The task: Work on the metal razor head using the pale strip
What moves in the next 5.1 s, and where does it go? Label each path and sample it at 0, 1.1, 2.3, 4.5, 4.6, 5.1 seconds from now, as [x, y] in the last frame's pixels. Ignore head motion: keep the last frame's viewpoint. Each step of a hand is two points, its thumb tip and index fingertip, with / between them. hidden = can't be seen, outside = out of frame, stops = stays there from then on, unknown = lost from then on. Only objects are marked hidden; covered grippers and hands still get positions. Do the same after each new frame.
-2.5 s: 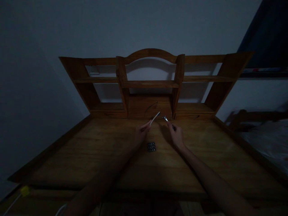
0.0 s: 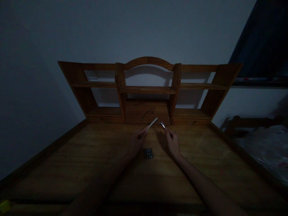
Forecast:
left hand: [148, 132]/[148, 126] [149, 133]/[150, 127] [148, 133]/[149, 127] [150, 134]/[152, 131] [150, 134]/[152, 131] [149, 134]/[149, 129]

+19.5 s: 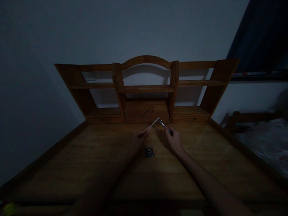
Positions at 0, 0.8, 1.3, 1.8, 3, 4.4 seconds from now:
pale strip-shaped brush: [152, 125] [151, 125] [152, 127] [151, 125] [137, 133] [118, 150]
left hand: [148, 132]/[149, 127] [149, 132]/[149, 127] [149, 133]/[149, 128] [149, 132]/[149, 127] [134, 135]/[135, 134] [149, 156]/[149, 151]

